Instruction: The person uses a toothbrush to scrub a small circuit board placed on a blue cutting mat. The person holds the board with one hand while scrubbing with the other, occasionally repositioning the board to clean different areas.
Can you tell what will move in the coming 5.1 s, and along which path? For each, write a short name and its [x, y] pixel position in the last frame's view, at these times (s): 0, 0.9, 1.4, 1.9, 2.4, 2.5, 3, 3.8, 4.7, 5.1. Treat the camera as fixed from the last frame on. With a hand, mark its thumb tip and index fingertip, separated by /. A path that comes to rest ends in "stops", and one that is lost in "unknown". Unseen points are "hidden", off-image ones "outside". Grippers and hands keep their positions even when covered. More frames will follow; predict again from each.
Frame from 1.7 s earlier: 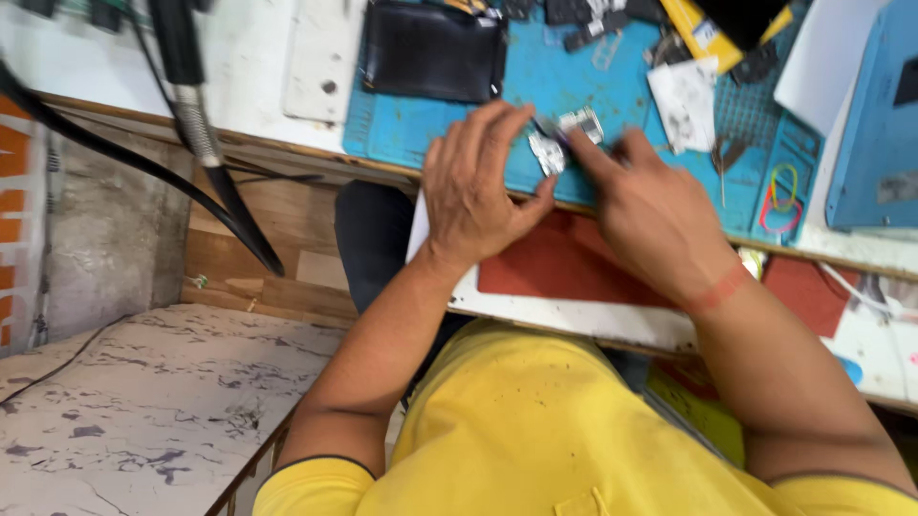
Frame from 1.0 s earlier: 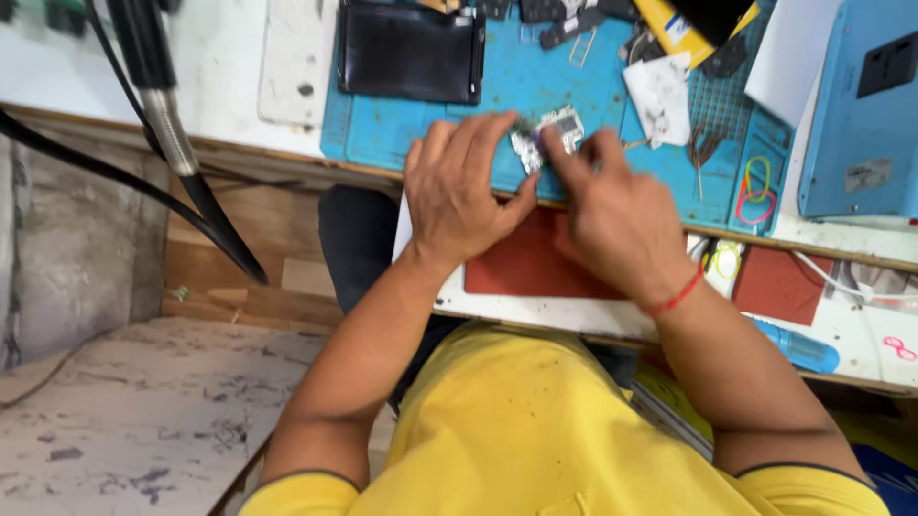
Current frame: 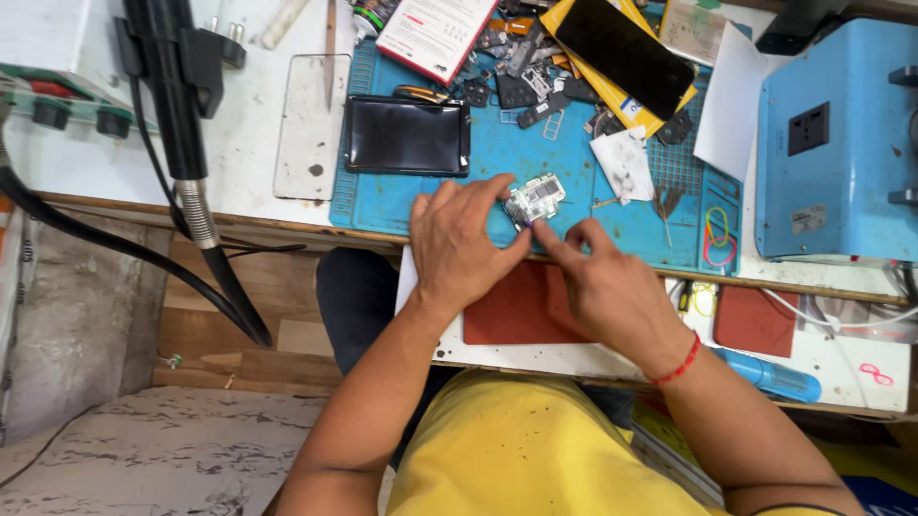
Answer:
purple and teal toothbrush: [529, 219] [557, 193] [554, 197] [544, 208] [537, 208] [528, 195] [544, 219] [536, 206] [542, 215] [559, 185]
right hand: [573, 261]/[542, 213] [593, 257]/[567, 199] [601, 249]/[565, 194] [587, 261]/[554, 205] [581, 249]/[544, 208] [563, 260]/[539, 200] [586, 253]/[544, 214] [580, 241]/[545, 208] [583, 238]/[544, 204] [594, 228]/[564, 189]

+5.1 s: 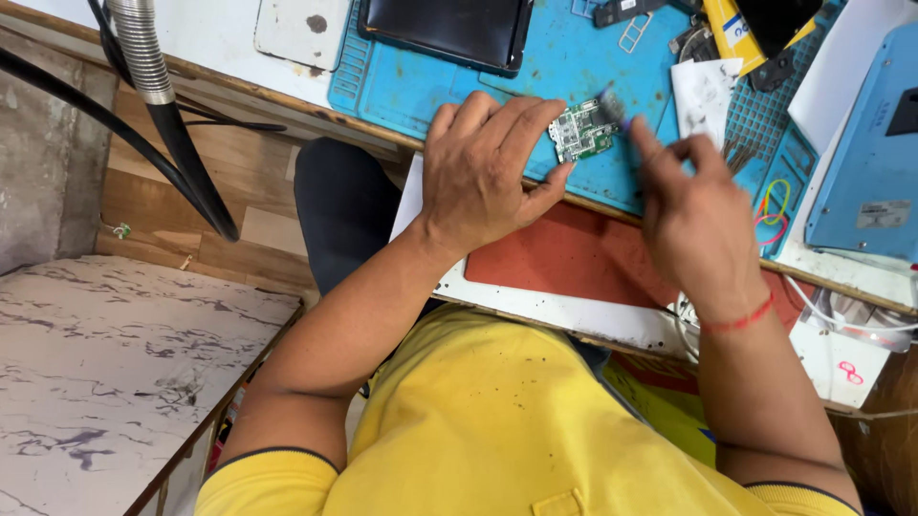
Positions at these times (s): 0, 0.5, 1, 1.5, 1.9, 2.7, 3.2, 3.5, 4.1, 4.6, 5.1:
purple and teal toothbrush: [627, 125] [608, 136] [610, 166] [591, 161] [646, 106] [603, 157] [593, 165] [595, 152] [647, 117] [649, 113] [627, 121]
small green and silver circuit board: [584, 129] [587, 128] [583, 134] [599, 130] [599, 130] [600, 138] [603, 137] [602, 127] [595, 129] stops
right hand: [653, 186]/[632, 130] [649, 199]/[618, 144] [643, 208]/[619, 150] [634, 226]/[612, 165] [660, 169]/[644, 97] [625, 230]/[616, 156] [619, 216]/[603, 143] [627, 211]/[607, 152] [663, 177]/[649, 122] [663, 173]/[652, 122] [656, 189]/[637, 129]

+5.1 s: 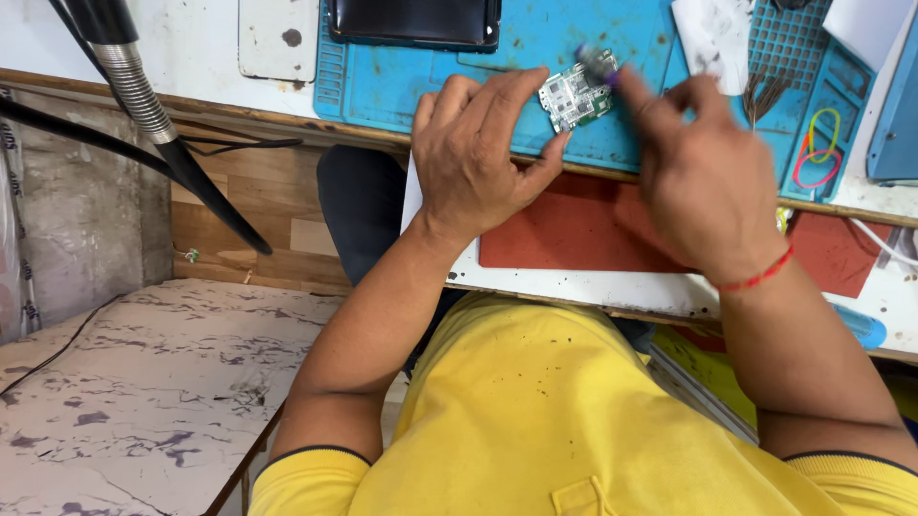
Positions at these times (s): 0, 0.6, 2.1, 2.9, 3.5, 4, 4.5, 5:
purple and teal toothbrush: [612, 79] [580, 129] [503, 186] [542, 150] [537, 135] [530, 190] [524, 188] [521, 190]
small green and silver circuit board: [577, 96] [585, 94] [584, 99] [573, 111] [577, 97] [572, 120] [572, 120] [572, 130]
left hand: [569, 136]/[546, 74] [564, 136]/[543, 74] [465, 252]/[476, 210] [514, 216]/[521, 167] [508, 213]/[525, 159] [506, 229]/[513, 203] [506, 223]/[512, 193] [491, 229]/[502, 199]
right hand: [656, 147]/[624, 85] [623, 165]/[591, 106] [625, 159]/[620, 83] [578, 152]/[613, 52] [592, 149]/[617, 66] unknown

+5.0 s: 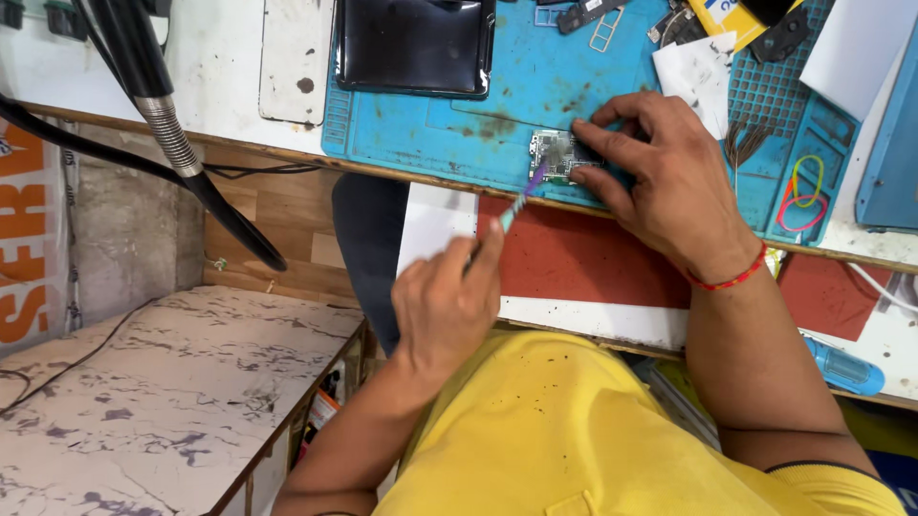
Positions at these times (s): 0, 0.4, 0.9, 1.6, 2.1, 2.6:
purple and teal toothbrush: [512, 212] [492, 189] [479, 161] [505, 164] [531, 188] [466, 190]
small green and silver circuit board: [564, 155] [565, 129] [574, 128] [573, 137] [569, 133] [558, 134]
left hand: [483, 249]/[493, 221] [478, 232]/[488, 201] [467, 208]/[480, 177] [492, 211]/[507, 180] [490, 229]/[511, 199] [459, 228]/[459, 200]
right hand: [581, 185]/[578, 136] [581, 166]/[595, 111] [603, 144]/[598, 101] [605, 152]/[600, 109] [599, 152]/[602, 109] [593, 150]/[596, 108]

